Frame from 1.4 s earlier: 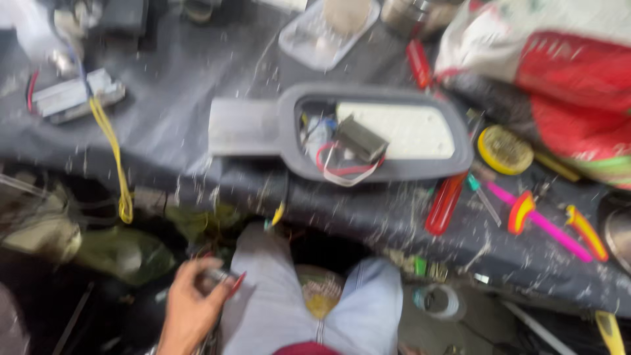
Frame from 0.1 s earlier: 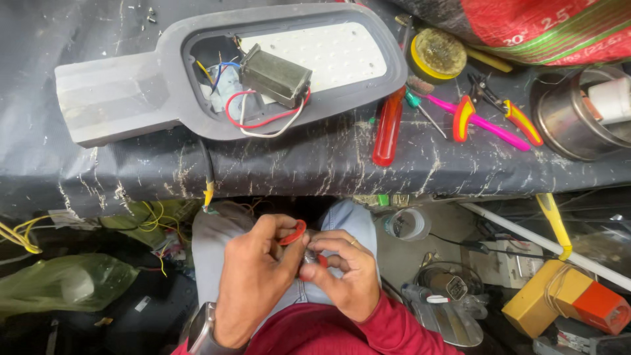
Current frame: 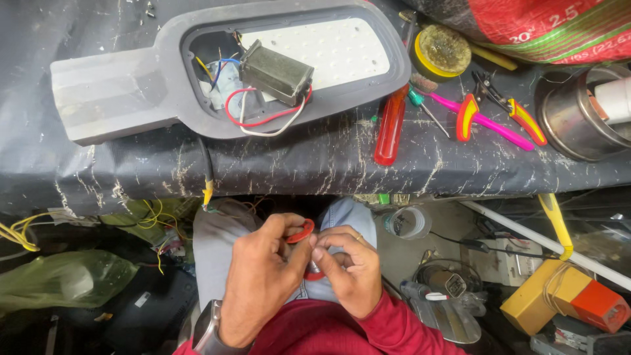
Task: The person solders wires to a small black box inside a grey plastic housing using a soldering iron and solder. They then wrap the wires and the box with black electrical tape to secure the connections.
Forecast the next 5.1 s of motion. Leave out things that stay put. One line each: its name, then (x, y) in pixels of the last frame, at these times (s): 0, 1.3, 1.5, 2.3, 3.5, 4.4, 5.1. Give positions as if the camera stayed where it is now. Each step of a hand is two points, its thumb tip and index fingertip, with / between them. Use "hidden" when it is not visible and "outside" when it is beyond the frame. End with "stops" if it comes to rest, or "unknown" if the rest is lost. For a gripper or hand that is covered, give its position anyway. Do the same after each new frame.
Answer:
red solder wire spool: (307, 252) (309, 242) (309, 240) (469, 141) (425, 214) (402, 226) (98, 175)
yellow flux tin: (442, 51) (481, 44) (487, 40) outside (517, 209) (498, 170) (464, 144)
left hand: (310, 237)/(300, 221) (314, 223)/(291, 219) (344, 228)/(317, 224) (508, 156)/(480, 127) (450, 201)/(433, 191) (432, 194)/(422, 183) (159, 135)/(88, 121)
right hand: (316, 256)/(316, 244) (446, 75)/(505, 40) (443, 67)/(509, 30) (576, 222)/outside (439, 231)/(539, 212) (441, 200)/(538, 170) (480, 158)/(563, 133)

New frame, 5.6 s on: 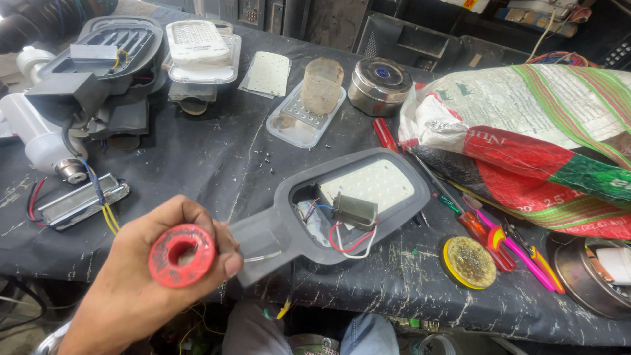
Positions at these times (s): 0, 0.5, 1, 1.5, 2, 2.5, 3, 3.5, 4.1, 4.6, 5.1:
red solder wire spool: (182, 255) (236, 213) (263, 221) (268, 224) (271, 223) (269, 224) (272, 221) (273, 220) (274, 220) (277, 221) (281, 221)
grey plastic lamp housing: (335, 210) (321, 214) (323, 215) (320, 210) stops
yellow soldering iron: hidden (593, 240) (430, 173) stops
left hand: (237, 261)/(212, 246) (267, 217)/(245, 195) (272, 220)/(266, 200) (275, 220)/(269, 202) (276, 219)/(271, 202) (276, 221)/(270, 202) (273, 219)/(271, 200) (274, 219)/(272, 199) (276, 219)/(274, 197) (277, 221)/(276, 197) (278, 222)/(280, 197)
right hand: (535, 265)/(573, 259) (624, 211)/(630, 200) (435, 152)/(428, 165) (428, 150)/(425, 164) (427, 149)/(425, 162) (429, 149)/(425, 161) (426, 147)/(424, 161) (425, 147)/(422, 163) stops

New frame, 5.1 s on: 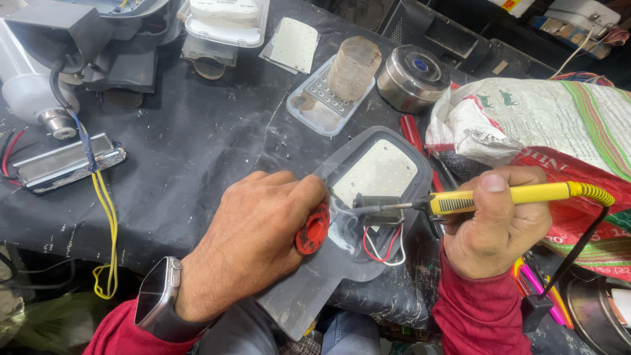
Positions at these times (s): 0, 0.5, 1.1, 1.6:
red solder wire spool: (312, 229) (313, 227) (242, 170) (233, 173)
left hand: (307, 228)/(316, 202) (309, 227)/(316, 200) (276, 170)/(248, 154) (266, 173)/(240, 160)

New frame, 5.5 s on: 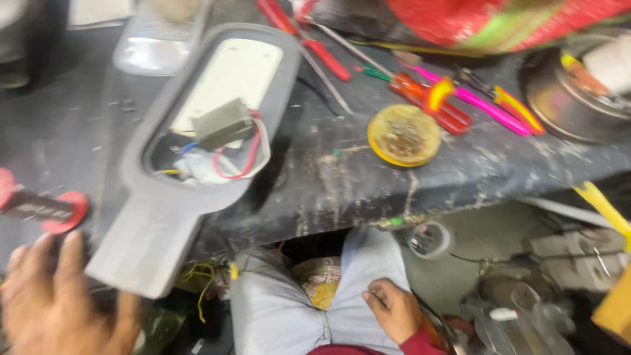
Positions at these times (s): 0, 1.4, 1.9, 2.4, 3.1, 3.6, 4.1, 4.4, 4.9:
small round paper label: hidden hidden hidden hidden (342, 280) (324, 279) (308, 278) (300, 277) (248, 282)
right hand: (365, 294)/(372, 288) outside outside outside (366, 276)/(359, 258) (349, 274)/(344, 264) (348, 281)/(348, 264) (354, 267)/(345, 255) (350, 266)/(341, 255)

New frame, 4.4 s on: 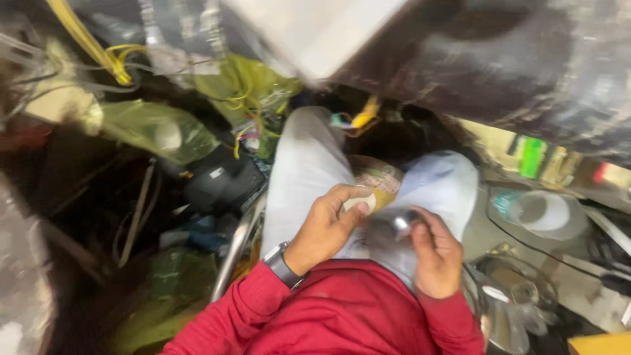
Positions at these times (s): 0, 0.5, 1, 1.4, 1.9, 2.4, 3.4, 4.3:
black electrical tape roll: (404, 223) (396, 221) (397, 238) (391, 234) (388, 245) (398, 240) (403, 207) (385, 216)
small round paper label: (359, 204) (311, 177) (262, 150) stops
left hand: (362, 214)/(368, 194) (220, 206)/(204, 185) (392, 257)/(395, 243) (389, 256)/(390, 245) (387, 267)/(380, 257) (387, 248)/(376, 249) (393, 234)/(397, 227) (379, 213)/(379, 196)
right hand: (418, 227)/(412, 210) (411, 224)/(403, 208) (407, 246)/(399, 220) (399, 255)/(397, 220) (388, 266)/(389, 239) (389, 258)/(393, 232) (419, 220)/(418, 207) (392, 240)/(397, 213)

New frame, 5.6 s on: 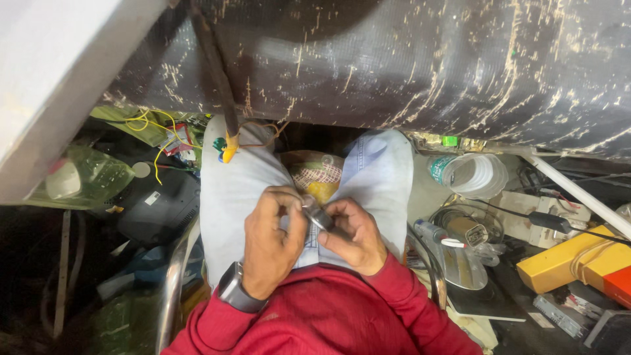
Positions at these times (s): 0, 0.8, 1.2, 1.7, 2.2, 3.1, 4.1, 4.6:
black electrical tape roll: (317, 215) (327, 220) (328, 212) (317, 227) (346, 207) (333, 193) (314, 236) (309, 245)
clear plastic tape wrapper: (308, 202) (315, 210) (318, 213) (295, 203) (258, 209) (56, 283) hidden hidden
left hand: (299, 204)/(294, 202) (318, 205)/(318, 202) (321, 218)/(320, 212) (286, 181)/(286, 184) (245, 180)/(246, 181) (24, 287)/(46, 277) (300, 233)/(306, 211) (290, 246)/(282, 235)
right hand: (324, 238)/(325, 218) (322, 237)/(329, 217) (326, 237)/(331, 225) (334, 251)/(322, 232) (360, 206)/(339, 199) (356, 177)/(339, 200) (319, 259)/(314, 250) (324, 261)/(318, 259)

